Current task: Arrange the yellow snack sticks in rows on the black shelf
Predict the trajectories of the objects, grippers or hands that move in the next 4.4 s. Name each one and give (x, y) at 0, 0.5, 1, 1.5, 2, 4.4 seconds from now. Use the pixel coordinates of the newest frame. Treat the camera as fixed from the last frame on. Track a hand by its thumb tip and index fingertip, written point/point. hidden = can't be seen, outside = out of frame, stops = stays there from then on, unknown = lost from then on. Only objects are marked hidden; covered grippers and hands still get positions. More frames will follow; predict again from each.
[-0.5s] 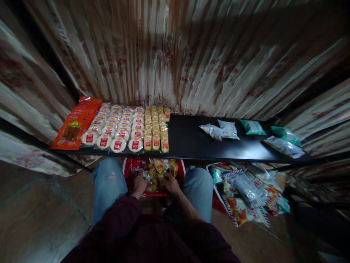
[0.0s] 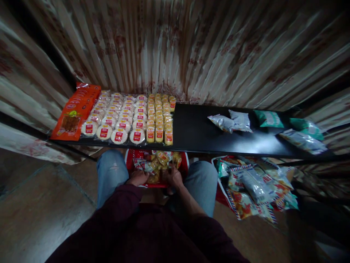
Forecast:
left hand: (147, 174)/(145, 177) (163, 167)/(162, 171) (159, 167)/(158, 167) (149, 161)/(150, 157) (151, 164)/(153, 159) (158, 163)/(155, 161)
right hand: (166, 172)/(168, 166) (168, 167)/(169, 163) (172, 164)/(170, 161) (164, 170)/(161, 169) (163, 172)/(159, 172) unknown

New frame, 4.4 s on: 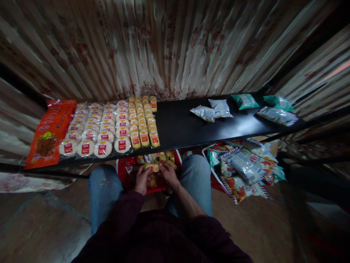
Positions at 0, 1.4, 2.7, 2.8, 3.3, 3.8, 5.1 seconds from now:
yellow snack stick pack with red label: (151, 167) (159, 168) (156, 171) (156, 172) (154, 171) (154, 170) (166, 169)
left hand: (150, 167)/(147, 165) (155, 174)/(161, 179) (153, 175)/(157, 174) (154, 176)/(157, 174) (152, 176)/(155, 174) (153, 173)/(152, 169) (159, 179)/(164, 174)

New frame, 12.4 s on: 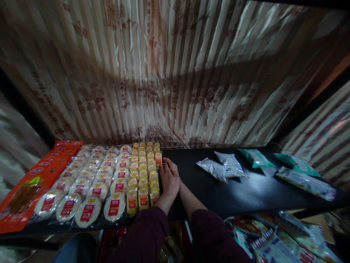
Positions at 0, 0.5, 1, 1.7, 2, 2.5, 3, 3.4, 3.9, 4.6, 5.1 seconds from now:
yellow snack stick pack with red label: (155, 199) (155, 199) (155, 199) (161, 201) (163, 198) (160, 202) (155, 199) (154, 198) (155, 198) (154, 196) (155, 199)

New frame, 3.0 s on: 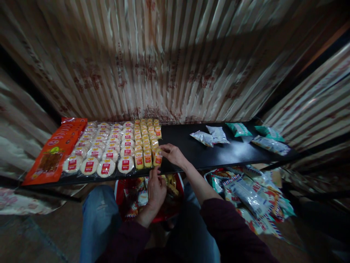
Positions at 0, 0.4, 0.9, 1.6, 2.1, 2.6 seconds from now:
left hand: (160, 179)/(159, 167) (161, 177)/(157, 163) (162, 178)/(158, 163) (162, 177)/(157, 163) (160, 178)/(161, 167) (163, 185)/(168, 180)
right hand: (160, 153)/(157, 150) (157, 151)/(153, 146) (161, 153)/(159, 147) (162, 150)/(160, 145) (164, 151)/(162, 146) (175, 161)/(170, 157)

